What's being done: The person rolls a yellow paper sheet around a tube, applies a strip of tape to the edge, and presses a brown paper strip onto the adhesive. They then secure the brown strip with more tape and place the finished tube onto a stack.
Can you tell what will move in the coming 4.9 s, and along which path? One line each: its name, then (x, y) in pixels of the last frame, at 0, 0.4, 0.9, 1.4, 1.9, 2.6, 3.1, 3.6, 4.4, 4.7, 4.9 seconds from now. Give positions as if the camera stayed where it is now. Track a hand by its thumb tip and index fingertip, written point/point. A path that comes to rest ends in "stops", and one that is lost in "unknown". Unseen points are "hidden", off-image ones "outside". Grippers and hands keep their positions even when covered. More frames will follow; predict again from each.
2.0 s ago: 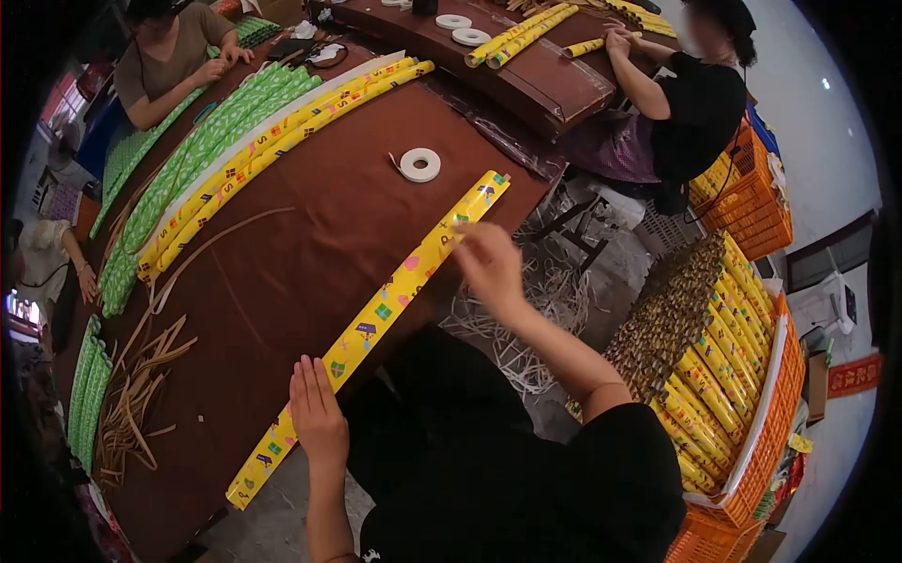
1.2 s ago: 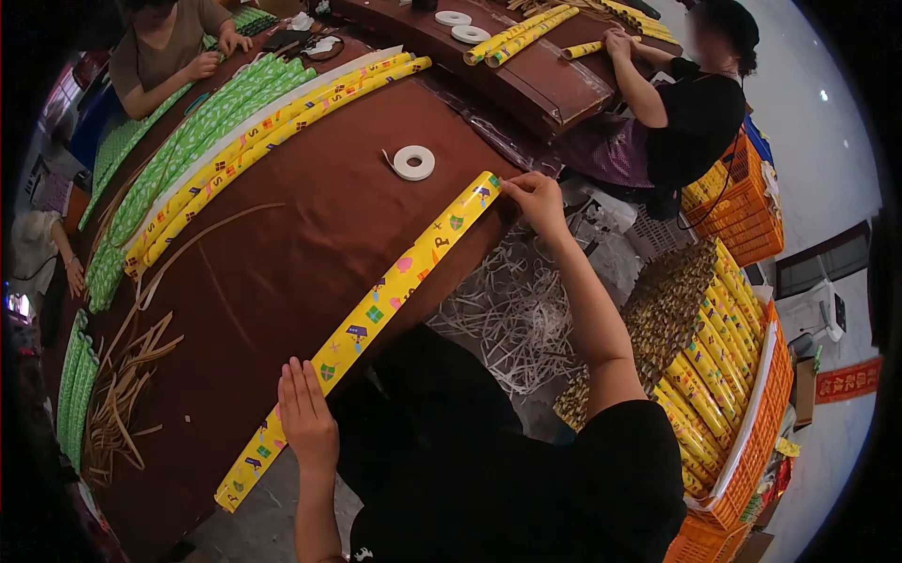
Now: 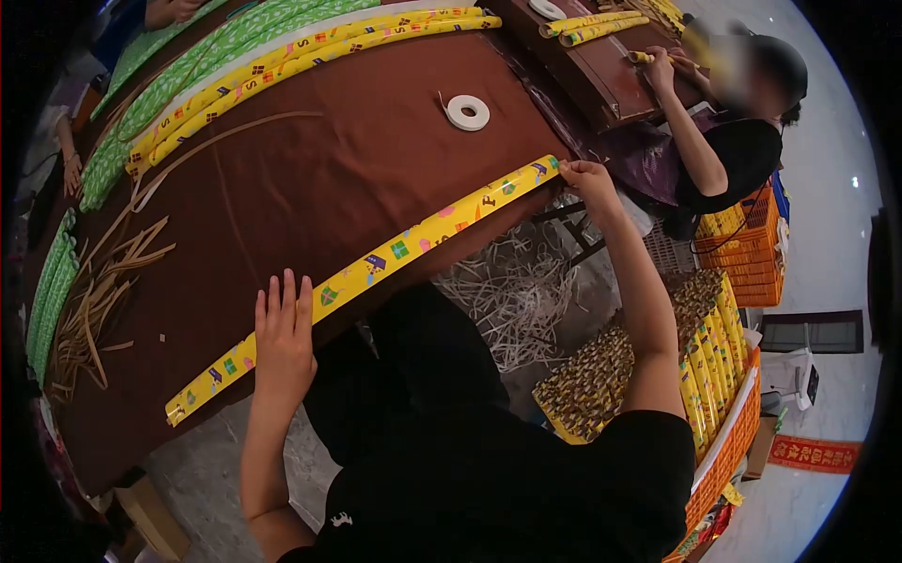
yellow patterned paper-wrapped tube: (369, 270) (363, 271) (358, 272) (357, 274) (329, 288) (325, 291) (326, 289) (349, 271) (365, 262) (368, 260) (371, 257)
left hand: (289, 331)/(303, 280) (295, 325)/(302, 278) (314, 306)/(287, 265) (315, 309)/(291, 267) (313, 309)/(289, 268) (315, 303)/(284, 264) (327, 310)/(284, 262) (341, 276)/(311, 245) stops
right hand: (558, 164)/(556, 172) (556, 162)/(553, 168) (556, 157)/(553, 163) (560, 162)/(557, 165) (422, 258)/(407, 215) (359, 331)/(321, 295) (362, 328)/(325, 288) (362, 330)/(342, 267) (488, 225)/(512, 167) (549, 180)/(574, 151) (504, 209)/(536, 157)

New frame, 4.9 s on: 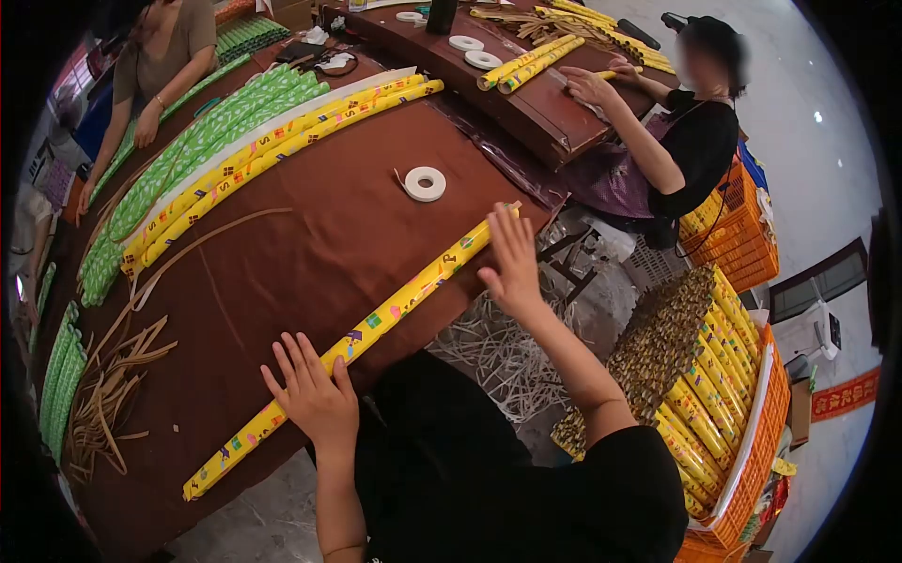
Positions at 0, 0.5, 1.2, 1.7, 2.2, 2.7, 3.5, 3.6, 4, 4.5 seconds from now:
right hand: (472, 270)/(491, 214) (396, 365)/(386, 302) (397, 318)/(427, 255) (453, 244)/(476, 204) (413, 289)/(431, 236) (426, 259)/(453, 205) (475, 226)/(496, 194) (510, 203)/(529, 180) (519, 209)/(518, 203) (515, 210)/(516, 206)

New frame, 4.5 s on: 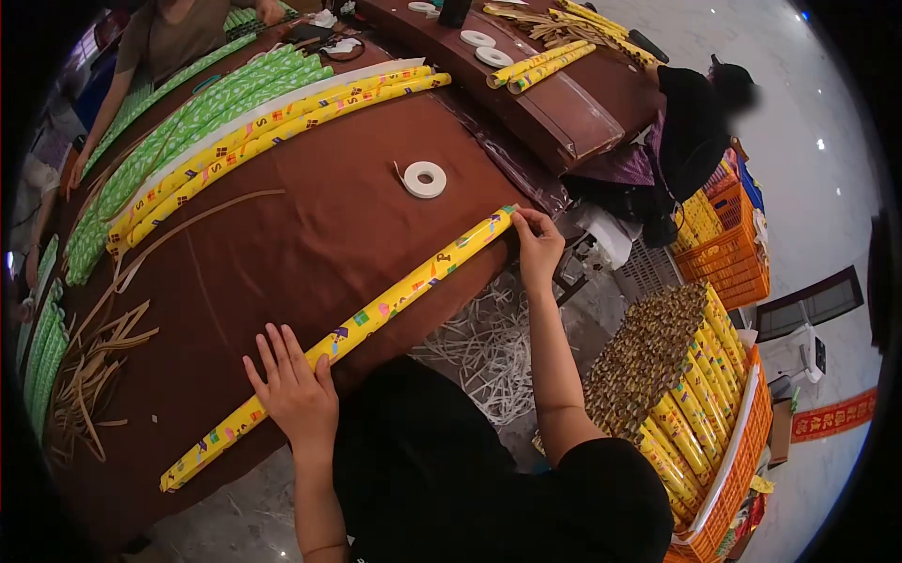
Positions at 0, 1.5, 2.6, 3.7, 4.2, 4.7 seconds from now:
yellow patterned paper-wrapped tube: (340, 341) (265, 402) (305, 406) (309, 386) (311, 395) (306, 405)
left hand: (318, 353)/(283, 327) (199, 493)/(177, 492) (225, 488)/(216, 492) (215, 478)/(216, 471) (221, 483)/(219, 475) (216, 484)/(219, 480)
right hand: (516, 214)/(517, 210) (357, 336)/(343, 308) (231, 510)/(205, 507) (218, 490)/(202, 481) (222, 495)/(207, 487) (224, 493)/(211, 487)

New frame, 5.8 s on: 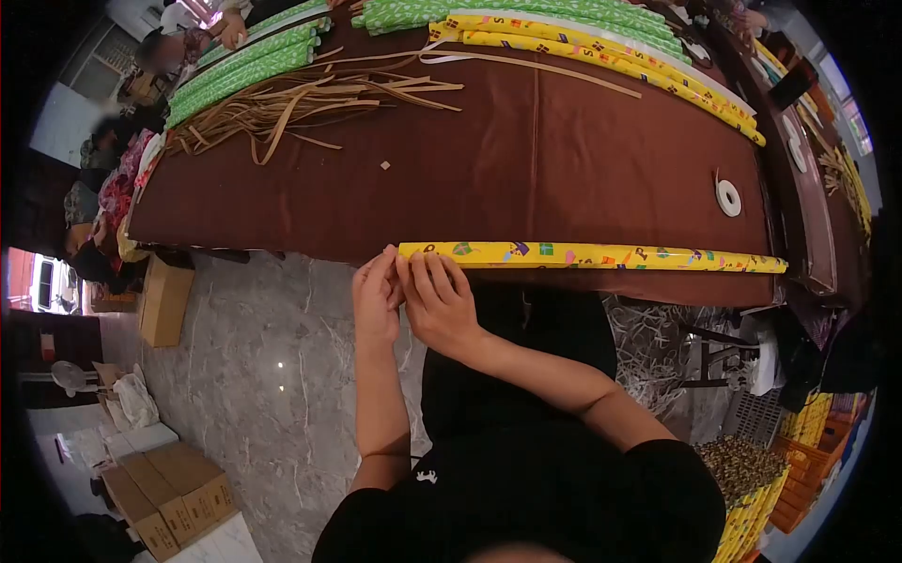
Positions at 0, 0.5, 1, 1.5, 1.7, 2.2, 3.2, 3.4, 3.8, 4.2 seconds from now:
left hand: (388, 247)/(397, 260) (408, 257)/(411, 252) (402, 255)/(410, 246) (404, 255)/(411, 247) (404, 257)/(410, 248) (402, 257)/(408, 247) (399, 252)/(407, 246) stops
right hand: (412, 293)/(404, 261) (416, 301)/(412, 270) (438, 299)/(440, 249) (514, 299)/(528, 254) (517, 298)/(533, 254) (578, 256)/(608, 220) (399, 317)/(419, 242) (470, 305)/(500, 236) (631, 291)/(677, 252) (594, 290)/(638, 244)

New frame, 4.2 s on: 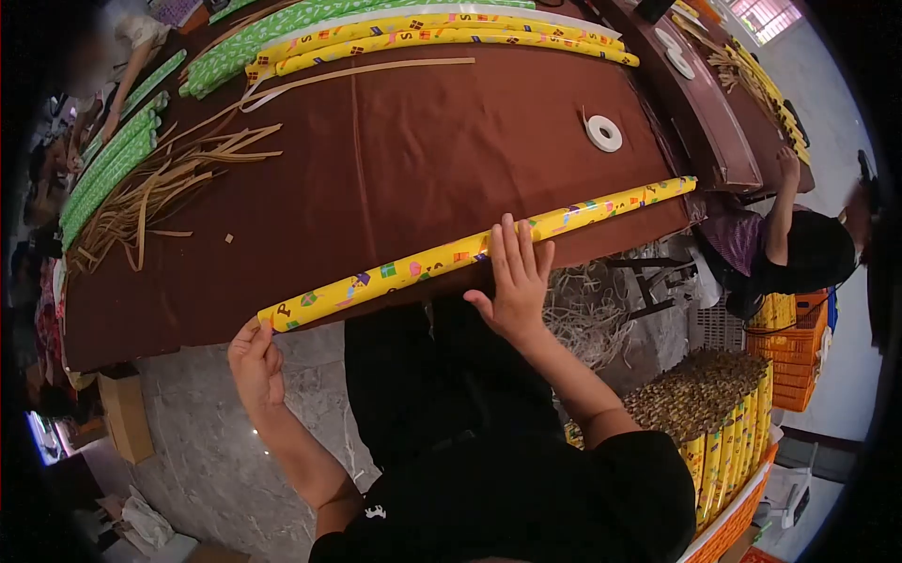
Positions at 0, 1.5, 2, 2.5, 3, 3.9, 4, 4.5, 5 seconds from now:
yellow patterned paper-wrapped tube: (479, 245) (508, 236) (532, 228) (505, 235) (466, 238) (370, 261) (344, 274) (317, 289) (325, 263)
left hand: (262, 320)/(267, 311) (258, 322)/(263, 313) (253, 320)/(258, 315) (213, 326)/(218, 324) (176, 329)/(181, 325) (135, 362)/(140, 349) (132, 369)/(135, 354) (130, 373)/(131, 362) (132, 367)/(129, 355)
right hand: (460, 294)/(497, 226) (640, 223)/(660, 189) (684, 196)/(710, 183) (658, 192)/(673, 170) (668, 201)/(665, 202) (669, 237)/(682, 217) (665, 242)/(678, 223) (640, 251)/(650, 232) (649, 221)/(652, 201)

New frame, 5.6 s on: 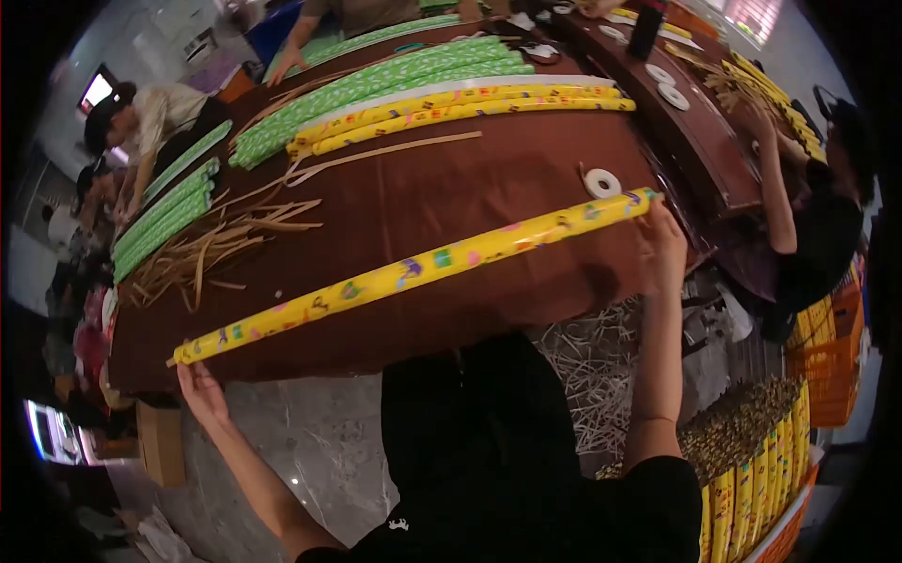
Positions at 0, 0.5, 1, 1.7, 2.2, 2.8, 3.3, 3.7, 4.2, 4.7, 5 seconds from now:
yellow patterned paper-wrapped tube: (420, 269) (442, 320) (553, 324) (378, 277) (411, 252) (464, 305) (595, 329) (455, 303) (424, 305) (459, 304) (542, 208)
left hand: (179, 364)/(180, 348) (188, 407)/(181, 334) (274, 434)/(258, 315) (188, 311)/(193, 284) (174, 322)/(180, 302) (205, 331)/(201, 288) (444, 379)/(410, 347) (213, 266)/(221, 257) (158, 208)/(169, 208) (247, 99)/(266, 88) (450, 88)/(450, 31)
right hand: (659, 205)/(648, 198) (716, 273)/(704, 267) (687, 319)/(675, 315) (734, 254)/(713, 235) (656, 207)/(650, 200) (722, 288)/(711, 282) (697, 331)/(685, 327) (705, 320)/(689, 309) (632, 353)/(608, 328) (630, 443)/(584, 419) (605, 467)/(558, 394)

